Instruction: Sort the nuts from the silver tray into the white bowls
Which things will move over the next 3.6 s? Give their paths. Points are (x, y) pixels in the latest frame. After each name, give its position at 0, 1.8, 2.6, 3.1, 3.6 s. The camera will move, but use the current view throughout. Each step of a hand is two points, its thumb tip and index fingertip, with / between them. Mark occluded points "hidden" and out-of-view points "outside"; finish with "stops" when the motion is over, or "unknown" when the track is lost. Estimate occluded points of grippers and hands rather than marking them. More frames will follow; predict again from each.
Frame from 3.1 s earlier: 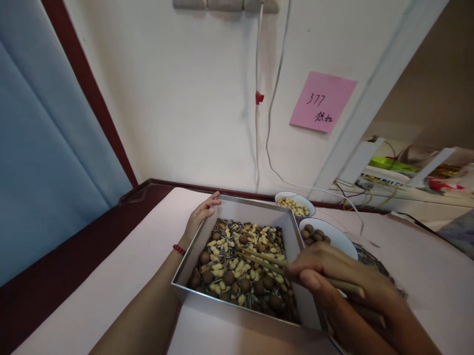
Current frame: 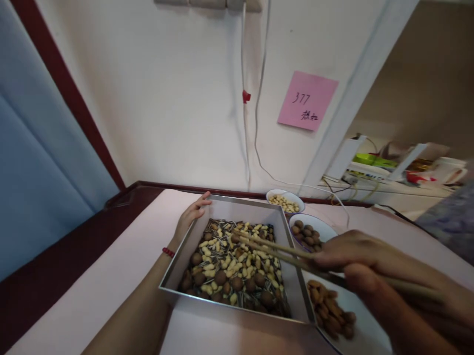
wooden chopsticks: (326, 268) (273, 266) (258, 265) (338, 258) outside
right hand: (344, 265)/(322, 259) (277, 264)/(270, 271) (263, 272)/(255, 274) unknown

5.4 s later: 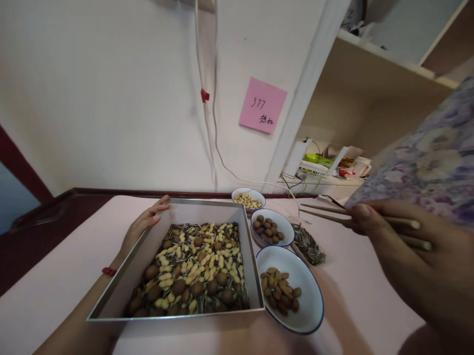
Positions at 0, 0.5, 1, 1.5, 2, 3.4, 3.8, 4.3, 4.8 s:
wooden chopsticks: hidden (291, 241) (241, 262) (216, 269) (211, 282) (198, 290) (202, 288) hidden hidden

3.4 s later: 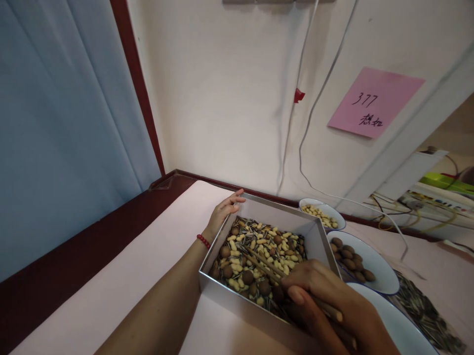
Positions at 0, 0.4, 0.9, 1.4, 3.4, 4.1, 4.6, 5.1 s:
wooden chopsticks: (290, 286) (295, 286) hidden hidden hidden (291, 281) (316, 278) outside
striped sunflower seed: hidden hidden hidden hidden hidden hidden (252, 243) (438, 235)

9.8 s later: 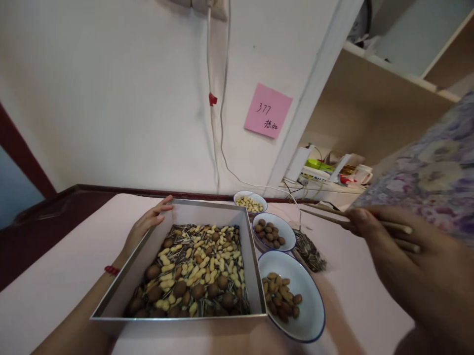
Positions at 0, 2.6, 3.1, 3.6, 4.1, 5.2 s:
wooden chopsticks: (355, 222) hidden (216, 294) (247, 267) (235, 277) (253, 264)
round brown nut: (198, 291) (198, 291) (198, 291) (198, 291) (198, 291) (187, 255)

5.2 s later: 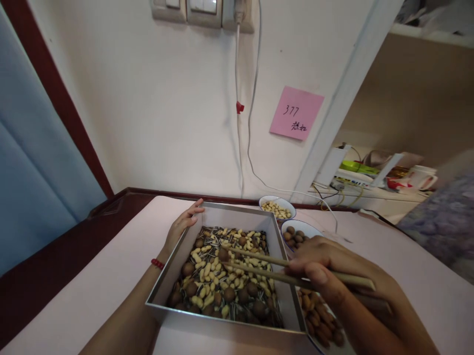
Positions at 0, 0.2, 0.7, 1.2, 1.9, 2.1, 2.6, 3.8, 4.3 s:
wooden chopsticks: (296, 271) (348, 260) (382, 239) (341, 255) (286, 276) (272, 277) (266, 277) (347, 240) (299, 277)
round brown nut: (224, 254) (246, 229) (313, 234) hidden hidden hidden hidden hidden hidden
right hand: (303, 265)/(294, 284) (355, 250)/(336, 257) (378, 230)/(367, 238) unknown

